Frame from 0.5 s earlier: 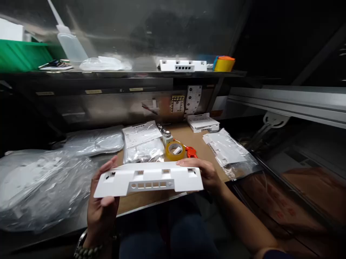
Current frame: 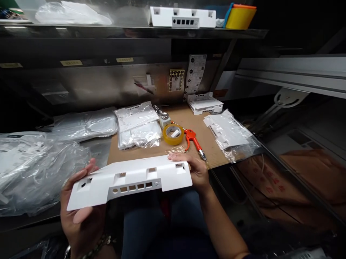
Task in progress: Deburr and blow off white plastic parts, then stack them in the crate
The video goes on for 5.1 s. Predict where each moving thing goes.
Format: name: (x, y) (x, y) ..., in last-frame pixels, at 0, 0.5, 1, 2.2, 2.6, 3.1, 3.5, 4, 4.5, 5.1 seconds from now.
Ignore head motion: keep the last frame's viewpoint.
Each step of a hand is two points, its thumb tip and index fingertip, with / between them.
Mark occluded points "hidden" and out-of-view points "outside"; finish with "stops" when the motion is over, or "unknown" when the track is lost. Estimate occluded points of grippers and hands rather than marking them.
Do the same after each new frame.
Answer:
white plastic router housing: (131, 181) (145, 172) (157, 167) (119, 187) (115, 185) (122, 188) (132, 180) (135, 169) (137, 169) (130, 169)
small white wiping pad: (175, 133) (175, 133) (175, 133) (173, 131) (168, 162) (172, 157) (166, 169) (137, 188) (140, 181) (151, 180)
left hand: (84, 204)/(85, 170) (111, 206)/(99, 171) (131, 198)/(117, 165) (85, 201)/(93, 175) (82, 198)/(78, 176) (85, 207)/(83, 182) (97, 196)/(113, 165) (106, 180)/(117, 162) (111, 180)/(117, 161) (92, 176)/(107, 159)
right hand: (175, 167)/(173, 160) (181, 162)/(178, 155) (184, 160)/(182, 153) (172, 132)/(172, 130) (167, 165)/(168, 157) (172, 160)/(173, 155) (167, 169)/(166, 164) (141, 190)/(137, 184) (145, 181)/(143, 176) (153, 179)/(152, 175)

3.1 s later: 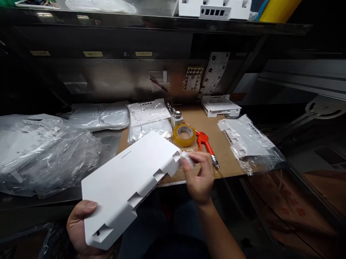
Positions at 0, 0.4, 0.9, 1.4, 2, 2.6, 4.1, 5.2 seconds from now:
white plastic router housing: (129, 183) (140, 178) (143, 166) (145, 167) (139, 165) (137, 170) (150, 167) (159, 155)
small white wiping pad: (187, 160) (179, 172) (147, 189) (150, 181) (162, 182) (203, 161) (209, 148) (206, 152)
left hand: (91, 199)/(92, 172) (104, 190)/(122, 159) (114, 174)/(126, 156) (120, 174)/(126, 155) (102, 168)/(118, 151) (60, 185)/(96, 157) (133, 180)/(132, 177) (128, 161)/(141, 151)
right hand: (185, 163)/(187, 157) (179, 172)/(179, 167) (149, 191)/(147, 185) (155, 181)/(153, 175) (163, 181)/(163, 177) (202, 164)/(203, 158) (213, 146)/(209, 146) (206, 156)/(206, 149)

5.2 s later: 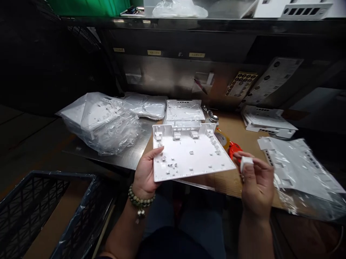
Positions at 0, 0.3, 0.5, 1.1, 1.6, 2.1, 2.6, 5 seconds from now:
white plastic router housing: (190, 152) (179, 150) (179, 151) (172, 152) (164, 155) (173, 172) (180, 173) hidden
red air blow gun: (234, 150) (234, 150) (234, 150) (234, 150) (234, 150) (234, 150) (234, 150) (172, 237)
small white wiping pad: (247, 164) (177, 180) (164, 184) (208, 164) (216, 166) (227, 146) (228, 144) (215, 140)
left hand: (164, 148)/(174, 144) (162, 142)/(161, 132) (160, 142)/(159, 131) (146, 145)/(152, 136) (136, 149)/(145, 137) (145, 158)/(153, 144) (154, 163)/(152, 144) unknown
right hand: (245, 168)/(247, 162) (182, 185)/(178, 178) (169, 186)/(165, 182) (210, 167)/(210, 164) (219, 169)/(218, 164) (235, 149)/(234, 144) (231, 145)/(229, 143) (168, 247)/(171, 240)

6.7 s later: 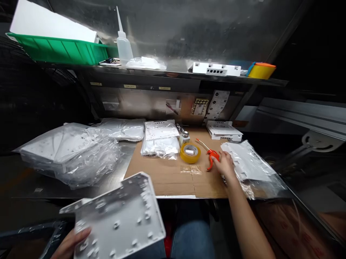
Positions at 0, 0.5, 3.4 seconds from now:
white plastic router housing: (119, 219) (190, 171) (160, 198)
left hand: (94, 229)/(94, 210) (165, 142)/(165, 144) (160, 151)/(164, 150)
right hand: (209, 151)/(215, 151) (212, 172)/(202, 169) (188, 175)/(184, 180)

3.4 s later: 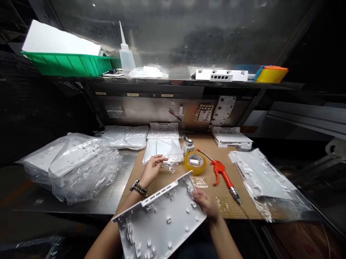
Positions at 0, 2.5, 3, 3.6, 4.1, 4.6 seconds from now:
white plastic router housing: (161, 219) hidden hidden outside (115, 254) outside
clear plastic bag: (164, 153) (240, 203) (197, 190) outside outside outside
left hand: (162, 162)/(167, 160) (219, 167)/(231, 158) (160, 194)/(169, 181) outside outside/(64, 258) outside

